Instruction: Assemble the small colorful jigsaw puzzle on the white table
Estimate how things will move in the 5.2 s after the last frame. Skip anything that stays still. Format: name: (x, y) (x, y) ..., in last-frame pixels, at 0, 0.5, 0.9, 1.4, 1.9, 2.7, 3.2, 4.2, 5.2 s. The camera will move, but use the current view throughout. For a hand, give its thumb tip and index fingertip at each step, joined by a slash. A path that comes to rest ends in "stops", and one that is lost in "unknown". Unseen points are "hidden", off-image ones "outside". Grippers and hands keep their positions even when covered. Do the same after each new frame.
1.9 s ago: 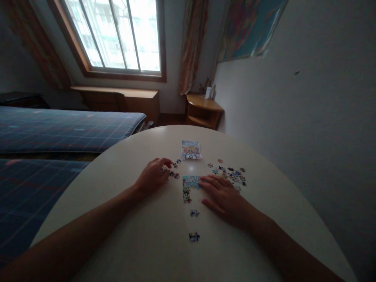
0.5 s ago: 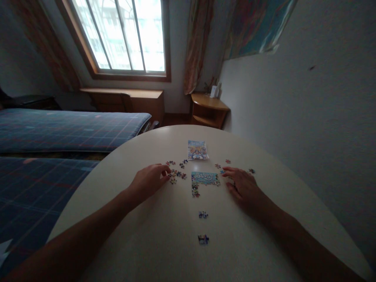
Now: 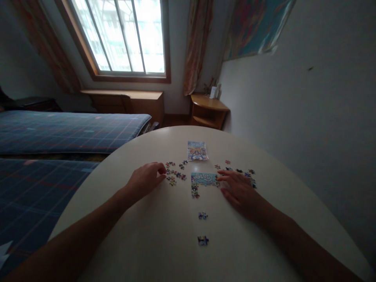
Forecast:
left hand: (163, 176)/(163, 175) (166, 172)/(165, 169) (166, 166)/(167, 161) (166, 165)/(167, 163) (166, 165)/(167, 164) (161, 161)/(165, 156) (162, 153)/(166, 153) (157, 145)/(157, 150) (165, 151)/(162, 156)
right hand: (225, 188)/(218, 182) (225, 188)/(218, 182) (224, 189)/(217, 182) (223, 188)/(218, 180) (223, 188)/(218, 180) (226, 183)/(224, 170) (242, 170)/(237, 165) (232, 171)/(226, 166) (232, 188)/(230, 175)

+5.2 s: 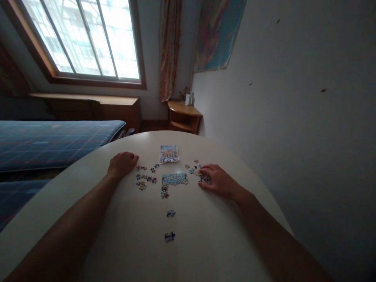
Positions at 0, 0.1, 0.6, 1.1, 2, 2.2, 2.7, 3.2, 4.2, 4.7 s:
pale lilac jigsaw piece: hidden hidden (207, 187) (207, 187) (207, 187) (207, 187) (207, 187) (209, 187) (199, 200) (191, 204)
left hand: (137, 157)/(135, 162) (137, 157)/(135, 162) (137, 156)/(135, 161) (140, 155)/(136, 162) (173, 194)/(178, 192) (173, 194)/(178, 192) (172, 194)/(177, 193) (173, 193)/(178, 193) (170, 184)/(172, 186) (167, 205)/(170, 205)
right hand: (200, 184)/(198, 172) (199, 184)/(198, 171) (203, 176)/(198, 174) (202, 170)/(201, 172) (207, 186)/(205, 185) (205, 189)/(203, 186) (210, 193)/(204, 185) (208, 191)/(206, 188) (204, 202)/(203, 200) (197, 207)/(192, 207)

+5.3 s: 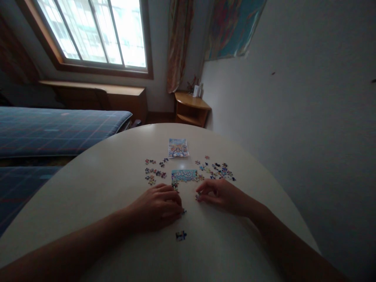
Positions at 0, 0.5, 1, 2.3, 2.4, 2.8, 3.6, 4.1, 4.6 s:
blue and white jigsaw piece: (183, 211) (183, 211) (189, 214) (176, 204) stops
pale lilac jigsaw piece: (198, 197) (201, 203) (196, 205) (203, 204) (205, 202) stops
left hand: (180, 214)/(182, 214) (180, 210)/(180, 210) (185, 214)/(185, 213) (173, 206)/(173, 208) (172, 205)/(173, 207) (172, 203)/(174, 206) (182, 248)/(184, 244) (182, 235)/(178, 240) (181, 236)/(178, 240)
right hand: (200, 198)/(197, 195) (203, 209)/(203, 202) (198, 213)/(198, 205) (206, 206)/(205, 204) (206, 205)/(207, 204) (231, 165)/(228, 165) (234, 176)/(232, 178) (230, 174)/(227, 172) (228, 170)/(226, 170)

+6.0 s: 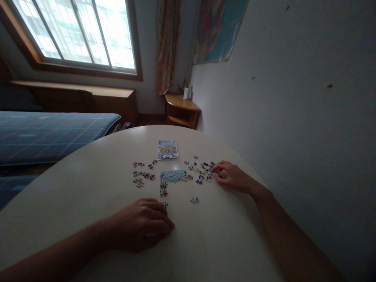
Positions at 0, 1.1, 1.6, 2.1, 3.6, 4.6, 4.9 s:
blue and white jigsaw piece: (165, 204) (165, 204) (165, 204) (166, 209) (172, 212) (175, 208) (175, 209)
multicolored edge jigsaw piece: (216, 177) (215, 187) (177, 222) (174, 204) stops
left hand: (167, 233)/(170, 238) (166, 236)/(168, 241) (155, 212)/(159, 214) (154, 221)/(160, 219) (159, 230)/(171, 222) (159, 228)/(174, 216) (159, 229)/(174, 216)
right hand: (217, 178)/(211, 174) (218, 190)/(216, 188) (179, 230)/(181, 222) (176, 202)/(178, 202) (180, 211)/(179, 212) (179, 203)/(181, 207) (182, 205)/(181, 207)

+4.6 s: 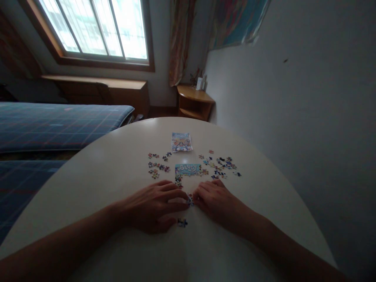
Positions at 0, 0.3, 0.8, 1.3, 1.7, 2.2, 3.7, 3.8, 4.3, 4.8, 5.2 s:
blue and white jigsaw piece: (190, 202) (190, 202) (190, 202) (179, 201) (180, 200) (182, 201) (180, 196) (180, 196) (180, 197) hidden hidden
multicolored edge jigsaw piece: (190, 197) (191, 197) (190, 197) (179, 195) (180, 194) (182, 196) (179, 191) (179, 191) (179, 191) hidden hidden
left hand: (176, 220)/(190, 210) (175, 221)/(191, 210) (174, 220)/(190, 209) (170, 213)/(176, 210) (170, 212)/(176, 208) (172, 215)/(177, 210) (170, 208)/(177, 202) (170, 208)/(177, 202) (168, 209)/(178, 203) stops
right hand: (195, 197)/(196, 201) (197, 199)/(197, 201) (196, 199)/(196, 201) (185, 199)/(187, 202) (185, 194)/(183, 195) (185, 193)/(184, 194) (183, 188)/(182, 190) (183, 190)/(182, 191) (186, 198)/(178, 192) (185, 201)/(177, 195) (184, 208)/(176, 197)

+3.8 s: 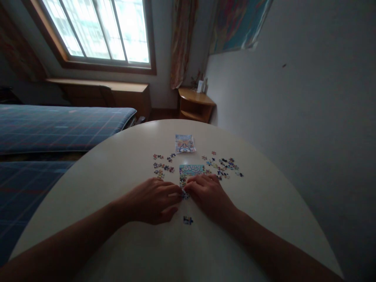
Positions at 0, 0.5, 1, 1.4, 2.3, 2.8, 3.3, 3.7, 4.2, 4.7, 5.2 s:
dark blue corner jigsaw piece: (187, 220) (187, 220) (187, 220) (187, 220) (188, 216) (182, 208) stops
right hand: (187, 190)/(186, 191) (190, 198)/(182, 191) (190, 200)/(182, 194) (189, 207)/(181, 196) (186, 223)/(186, 215) (181, 212)/(183, 209) (222, 167)/(218, 163) (228, 165)/(223, 160) (229, 158)/(225, 157) (228, 156)/(226, 157) (216, 161)/(214, 158)

